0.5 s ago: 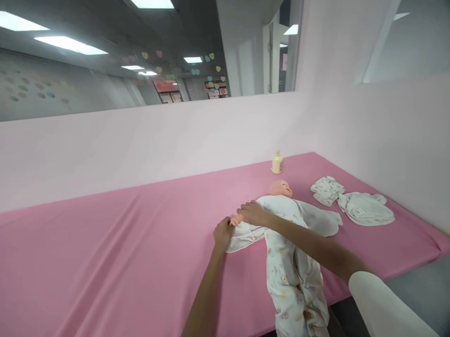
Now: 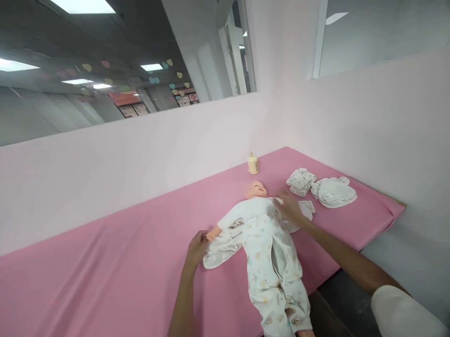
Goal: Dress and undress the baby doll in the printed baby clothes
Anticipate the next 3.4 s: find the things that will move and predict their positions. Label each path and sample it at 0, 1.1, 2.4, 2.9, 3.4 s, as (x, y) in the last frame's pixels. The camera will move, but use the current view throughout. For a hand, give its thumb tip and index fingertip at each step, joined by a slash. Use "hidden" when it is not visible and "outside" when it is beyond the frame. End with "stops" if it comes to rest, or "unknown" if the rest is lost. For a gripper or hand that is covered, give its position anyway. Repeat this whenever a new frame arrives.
printed baby shirt: (225, 247) (301, 208) (300, 215) (303, 214) (307, 211)
right hand: (274, 200)/(273, 200) (325, 185)/(325, 188) (311, 196)/(310, 202) (317, 193)/(314, 195) (275, 210)/(276, 215)

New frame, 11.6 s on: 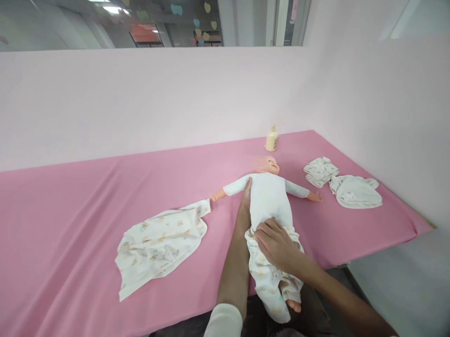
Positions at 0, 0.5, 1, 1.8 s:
right hand: (259, 236)/(258, 244) (288, 240)/(286, 229) (292, 240)/(291, 228) (294, 301)/(293, 241)

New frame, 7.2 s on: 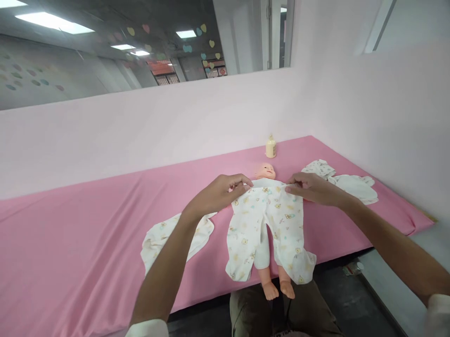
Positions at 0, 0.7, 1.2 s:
printed baby pants: (269, 220) (267, 198) (261, 196)
right hand: (287, 188)/(295, 193) (260, 204)/(266, 180) (267, 169)/(263, 165)

